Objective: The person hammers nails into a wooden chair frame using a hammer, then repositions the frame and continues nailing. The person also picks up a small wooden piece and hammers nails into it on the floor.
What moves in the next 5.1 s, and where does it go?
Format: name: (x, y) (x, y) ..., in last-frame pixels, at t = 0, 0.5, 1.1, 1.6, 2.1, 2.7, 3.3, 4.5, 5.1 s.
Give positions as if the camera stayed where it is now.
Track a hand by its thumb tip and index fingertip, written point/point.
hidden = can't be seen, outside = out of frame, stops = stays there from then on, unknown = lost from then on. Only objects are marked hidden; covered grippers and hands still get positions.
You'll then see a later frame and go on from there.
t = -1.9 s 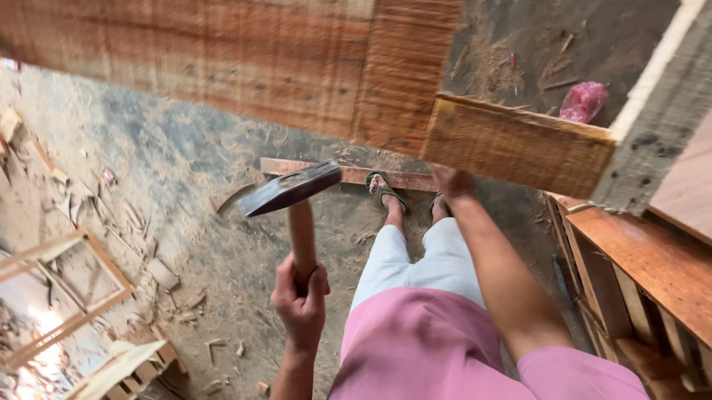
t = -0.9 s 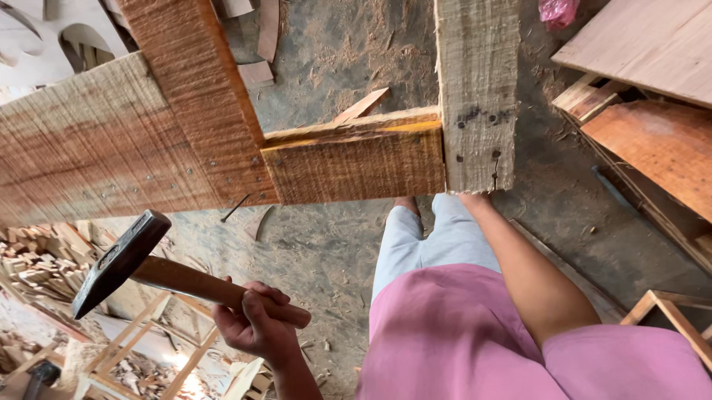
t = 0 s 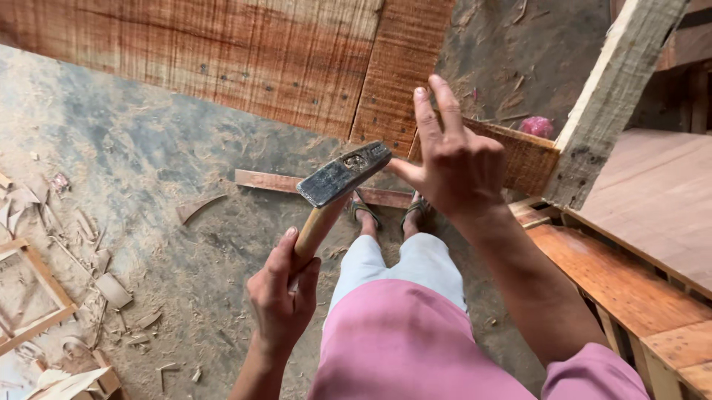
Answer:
hammer with wooden handle: (326, 209) (340, 204) (308, 170) (252, 186) outside (347, 188) (345, 179) (270, 266) (296, 289)
wooden chair frame: (400, 72) (400, 72) (400, 72) (411, 66) (406, 56) (413, 52) (406, 57) (413, 52) (356, 62)
left hand: (316, 256)/(290, 231) (319, 245)/(296, 212) (297, 250)/(273, 216) (265, 283)/(245, 255) (268, 253)/(249, 233) (317, 230)/(302, 209) (334, 241)/(315, 216) (278, 271)/(274, 273) (304, 292)/(305, 302)
right hand: (389, 166)/(428, 88) (396, 165)/(422, 94) (397, 169)/(424, 99) (397, 159)/(421, 95) (391, 154)/(420, 83) (397, 160)/(422, 95) (400, 164)/(424, 110) (399, 158)/(429, 88) (379, 150)/(371, 126)

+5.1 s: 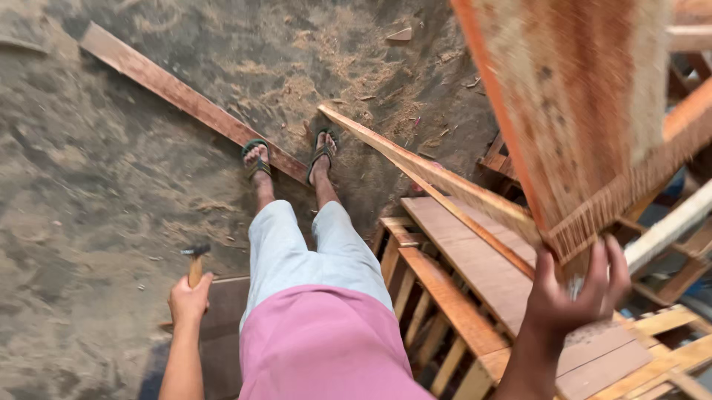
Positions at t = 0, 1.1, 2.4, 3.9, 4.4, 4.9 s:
hammer with wooden handle: (196, 267) (344, 169) (432, 169) (331, 114) (324, 111) (285, 132)
wooden chair frame: (606, 183) (612, 185) (505, 169) (372, 136) (366, 134) (469, 143)
left hand: (210, 274)/(203, 286) (354, 189)/(356, 161) (424, 181)/(431, 162) (338, 124)/(333, 108) (324, 125)/(327, 107) (285, 143)/(291, 136)
right hand: (543, 249)/(589, 249) (531, 252)/(521, 279) (553, 241)/(538, 243) unknown

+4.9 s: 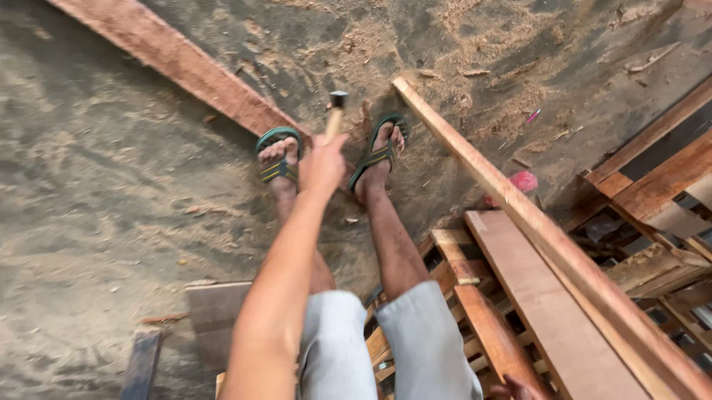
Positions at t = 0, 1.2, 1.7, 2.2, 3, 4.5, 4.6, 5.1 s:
hammer with wooden handle: (334, 119) (351, 303) (438, 292) (372, 119) (381, 210) hidden (316, 59) (378, 204)
wooden chair frame: (534, 222) (534, 222) (534, 222) (534, 222) (575, 261) hidden hidden hidden
handful of metal nails: hidden hidden hidden (422, 163) (425, 156) (472, 195) (473, 201) (479, 305)
left hand: (336, 152)/(346, 137) (362, 348)/(373, 327) (401, 298)/(432, 276) (328, 119)/(352, 94) (486, 180)/(492, 157) (325, 106)/(323, 86) (337, 116)/(335, 95) (426, 260)/(432, 243)
right hand: (510, 378)/(495, 371) outside/(501, 386) (458, 273)/(452, 263) (436, 156)/(441, 143) (436, 142)/(452, 137) (485, 187)/(501, 177) (488, 194)/(502, 182) (490, 303)/(491, 297)

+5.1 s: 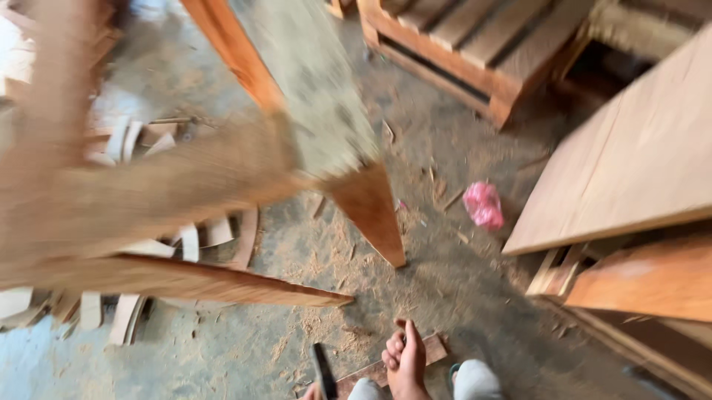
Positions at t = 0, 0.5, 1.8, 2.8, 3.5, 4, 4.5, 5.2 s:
hammer with wooden handle: (322, 376) outside (385, 391) outside outside outside outside outside
handful of metal nails: (402, 337) outside hidden outside outside (433, 360) (430, 150) (406, 158)
left hand: (347, 365)/(340, 355) outside outside outside outside outside outside outside
right hand: (411, 323)/(396, 323) outside/(393, 398) outside (466, 342)/(462, 387) outside (409, 352)/(409, 351) (349, 155)/(355, 144) (331, 159)/(338, 143)

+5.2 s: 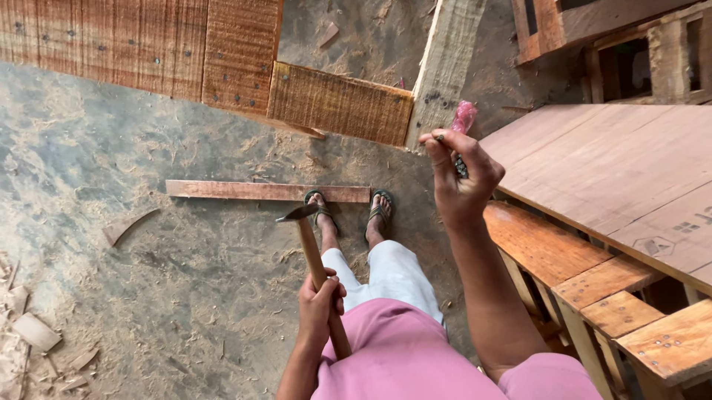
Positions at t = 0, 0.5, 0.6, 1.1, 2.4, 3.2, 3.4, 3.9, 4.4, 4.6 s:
hammer with wooden handle: (311, 251) (289, 276) (304, 242) (359, 214) (380, 254) (353, 168) (341, 213) (345, 191) (243, 165) (361, 201)
left hand: (334, 278)/(334, 275) (323, 273)/(321, 260) (321, 265)/(315, 252) (346, 250)/(327, 215) (357, 270)/(340, 240) (333, 239)/(318, 201) (329, 260)/(318, 232) (322, 251)/(317, 247) (309, 253)/(302, 247) (332, 235)/(320, 238)
right hand: (429, 139)/(436, 134) (425, 144)/(431, 139) (424, 145)/(431, 140) (422, 145)/(432, 139) (440, 108)/(437, 113) (439, 107)/(430, 116) (437, 104)/(429, 115) (437, 109)/(428, 109) (435, 109)/(425, 111) (433, 105)/(424, 112)

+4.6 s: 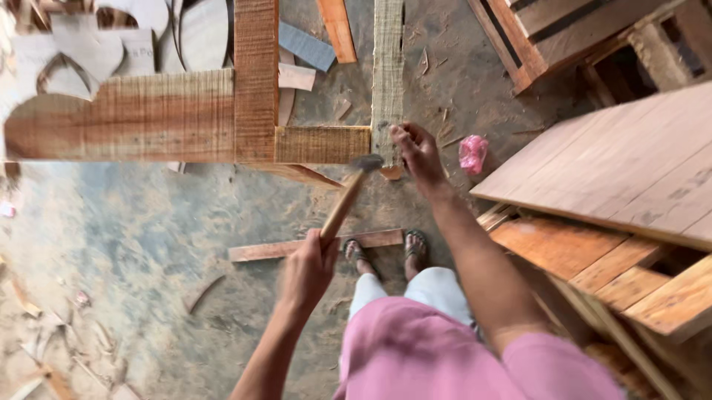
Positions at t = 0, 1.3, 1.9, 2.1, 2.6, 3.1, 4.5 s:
hammer with wooden handle: (345, 202) (366, 216) (362, 207) (343, 196) (330, 188) (316, 225) (360, 199)
handful of metal nails: hidden (396, 217) (393, 228) (392, 232) (406, 200) (422, 163) (415, 169)
left hand: (326, 230)/(318, 234) (381, 251)/(371, 247) (379, 250)/(373, 249) (373, 235)/(367, 234) (367, 226)/(361, 225) (345, 256)/(340, 256) (343, 239)/(324, 207)
right hand: (397, 128)/(395, 136) (401, 198)/(392, 212) (412, 201)/(399, 209) (404, 219)/(391, 221) (399, 199)/(398, 198) (394, 150)/(399, 145) (394, 156)/(396, 152)

